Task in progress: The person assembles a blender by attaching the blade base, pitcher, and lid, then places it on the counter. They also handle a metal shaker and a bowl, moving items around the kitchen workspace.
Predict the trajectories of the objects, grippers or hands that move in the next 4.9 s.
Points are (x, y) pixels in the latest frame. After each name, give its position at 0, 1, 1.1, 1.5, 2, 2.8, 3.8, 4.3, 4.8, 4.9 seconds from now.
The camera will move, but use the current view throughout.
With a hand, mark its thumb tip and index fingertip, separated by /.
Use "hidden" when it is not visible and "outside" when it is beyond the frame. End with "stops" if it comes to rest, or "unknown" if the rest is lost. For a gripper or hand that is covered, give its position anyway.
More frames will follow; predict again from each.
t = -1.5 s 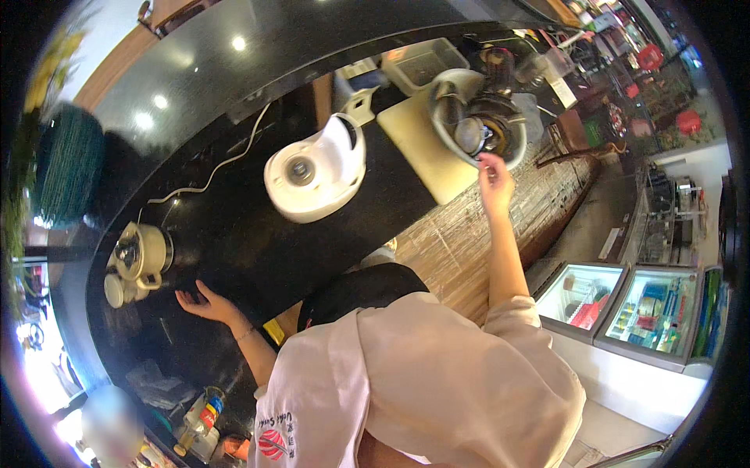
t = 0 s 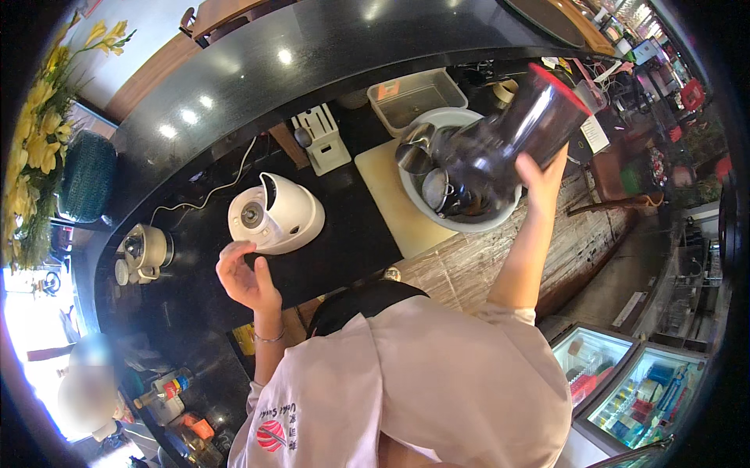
dark juicer lid with red-rimmed chute: (516, 135) (183, 287) (190, 287) stops
smoky transparent juicer bowl: (475, 194) (475, 194) (475, 194) (469, 174) (468, 170) (518, 139) (367, 202) (370, 206) (365, 219) (362, 219)
amber juicer strainer basket: (455, 190) (455, 190) (455, 190) (459, 183) (463, 180) (520, 138) (352, 193) (333, 195) (289, 246) (263, 269)
black juicer auger: hidden hidden hidden (452, 192) (455, 188) (519, 141) (351, 199) (325, 206) (241, 254) (216, 277)
small round metal sieve: (436, 190) (436, 190) (436, 190) (436, 190) (447, 195) (462, 202) (474, 204) stops
steel cocktail shaker: (416, 150) (416, 150) (416, 150) (416, 150) (416, 150) (439, 165) stops
left hand: (265, 259)/(238, 246) (191, 279)/(165, 278) (199, 276)/(170, 278) (196, 281)/(170, 301) (428, 215)/(419, 182) (450, 200)/(459, 189) (376, 222)/(350, 180) (359, 229)/(316, 199) (255, 289)/(210, 253) (229, 308)/(195, 278)
right hand: (509, 157)/(547, 115) (484, 184)/(515, 153) (488, 194)/(523, 157) (477, 200)/(489, 153) (483, 183)/(480, 143) (552, 150)/(537, 146) (393, 216)/(395, 212) (381, 230)/(382, 214) (389, 237)/(385, 223) (392, 236)/(387, 226)

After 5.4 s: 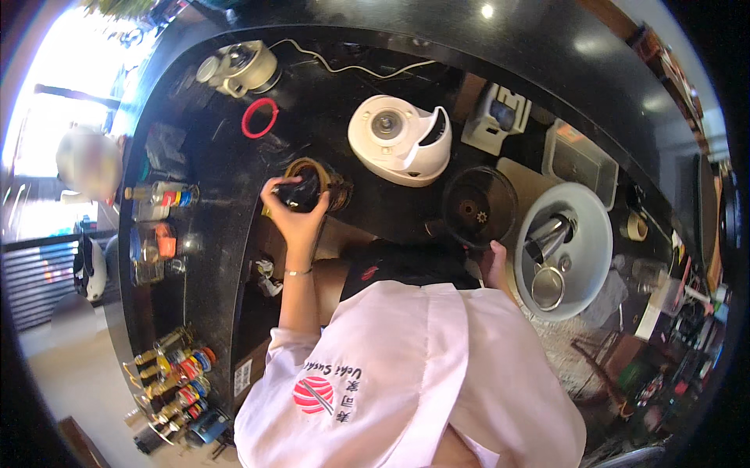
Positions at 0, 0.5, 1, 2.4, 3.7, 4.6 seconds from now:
smoky transparent juicer bowl: (479, 207) (489, 213) (502, 226) (557, 213) (569, 236) (565, 227)
amber juicer strainer basket: (316, 187) (335, 134) (331, 121) stops
black juicer auger: (300, 191) (336, 135) (330, 121) stops
left hand: (324, 192)/(282, 175) (346, 148)/(327, 118) (347, 133)/(312, 101) (514, 250)/(526, 235) (504, 292)/(520, 253) (503, 282)/(503, 239)
right hand: (490, 241)/(472, 233) (494, 250)/(483, 231) (533, 273)/(520, 226) (543, 229)/(509, 238) (571, 242)/(513, 208) (582, 246)/(512, 185)

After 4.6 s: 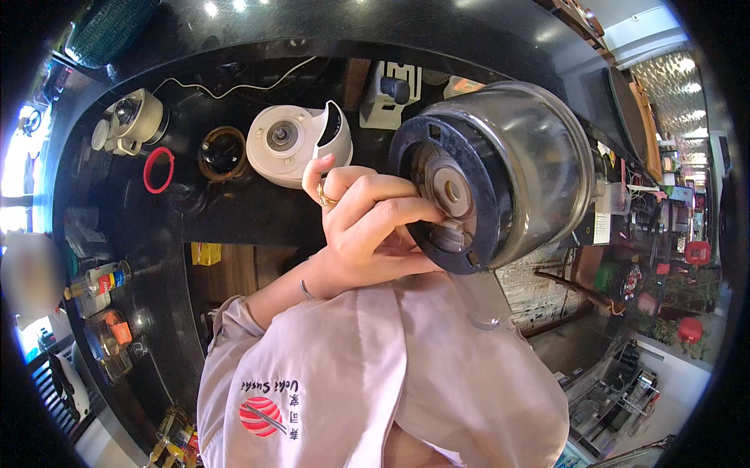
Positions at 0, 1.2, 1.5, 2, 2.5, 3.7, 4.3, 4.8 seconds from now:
smoky transparent juicer bowl: (490, 178) (270, 121) (272, 115) (258, 114) (271, 117) (257, 127) (270, 148) (270, 148)
left hand: (447, 252)/(430, 213) (236, 108)/(256, 75) (246, 85)/(277, 62) (252, 82)/(288, 69) (266, 76)/(294, 66) (236, 129)/(235, 93) (228, 168)/(232, 141) (227, 166)/(229, 149)
right hand: (513, 189)/(422, 154) (259, 202)/(293, 166) (254, 204)/(300, 162) (262, 223)/(290, 171) (284, 210)/(294, 173) (307, 161)/(365, 89) (340, 173)/(355, 109) (354, 182)/(375, 122)

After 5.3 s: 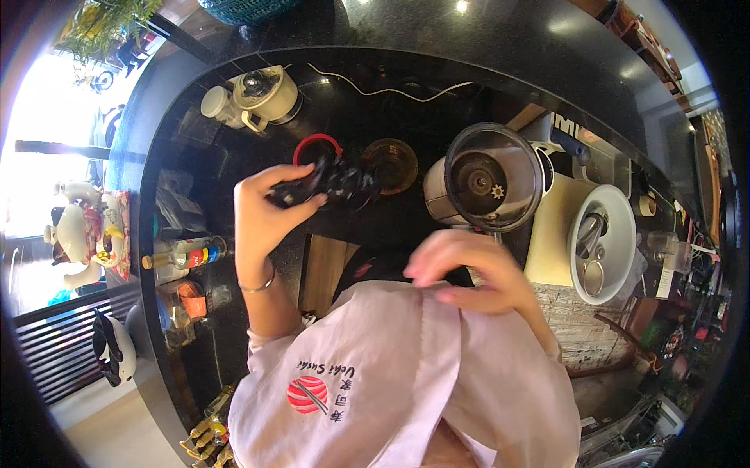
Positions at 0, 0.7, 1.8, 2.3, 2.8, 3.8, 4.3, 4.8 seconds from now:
amber juicer strainer basket: (389, 166) (399, 172) (517, 168) (509, 176) (499, 177) (506, 177) (495, 175) (495, 175)
black juicer auger: (332, 185) (338, 234) (380, 196) (379, 193) (380, 192) (383, 187) stops
left hand: (317, 197)/(311, 169) (337, 233)/(333, 225) (368, 198)/(362, 192) (364, 217)/(351, 196) (442, 230)/(411, 150) (481, 229)/(457, 132) (482, 228)/(458, 134) (454, 228)/(447, 170)
right hand: (439, 290)/(432, 271) (389, 197)/(387, 187) (490, 207)/(496, 190) (533, 196)/(545, 142) (490, 217)/(485, 135) (502, 195)/(524, 127) (472, 204)/(489, 136) (556, 160)/(547, 141)

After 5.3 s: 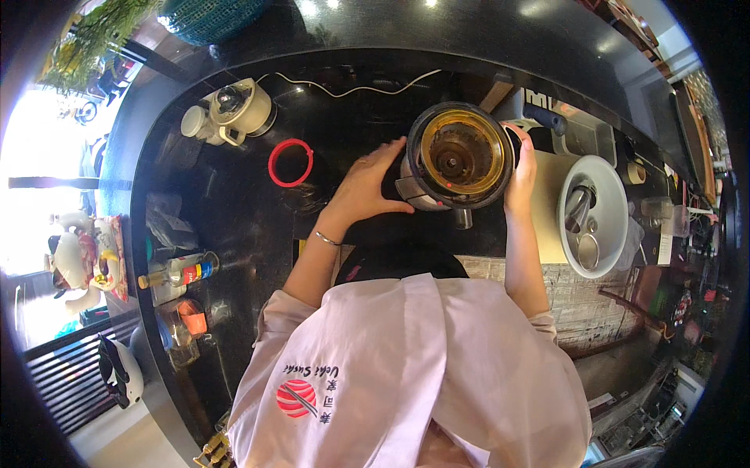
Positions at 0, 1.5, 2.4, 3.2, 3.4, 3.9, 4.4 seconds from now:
black juicer auger: hidden (529, 170) (468, 149) (466, 153) (467, 155) (471, 160) (446, 154)
left hand: (406, 203)/(400, 146) (531, 237)/(547, 194) (348, 198)/(368, 183) (457, 192)/(446, 120) (457, 193)/(446, 121) (458, 195)/(451, 123) (450, 188)/(448, 120)
right hand: (526, 140)/(503, 125) (668, 213)/(631, 223) (448, 125)/(463, 135) (450, 130)/(471, 159) (459, 114)/(478, 156) (478, 111)/(474, 158) (471, 115)/(463, 133)

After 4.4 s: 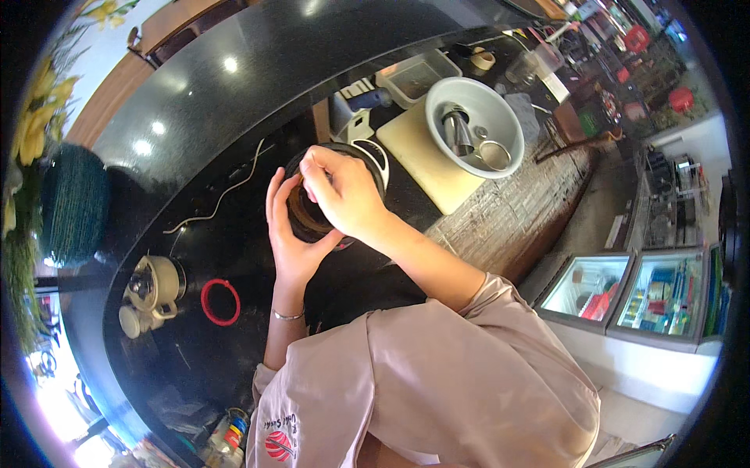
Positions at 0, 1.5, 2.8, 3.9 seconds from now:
dark juicer lid with red-rimmed chute: (231, 303) (226, 297) (337, 131) (338, 152)
smoky transparent juicer bowl: (328, 197) (349, 201) stops
left hand: (342, 224)/(297, 177) (226, 270)/(191, 272) (398, 124)/(298, 46) (353, 237)/(277, 186)
right hand: (306, 163)/(313, 179) (491, 98)/(489, 94) (362, 190)/(334, 88) (371, 197)/(334, 120)

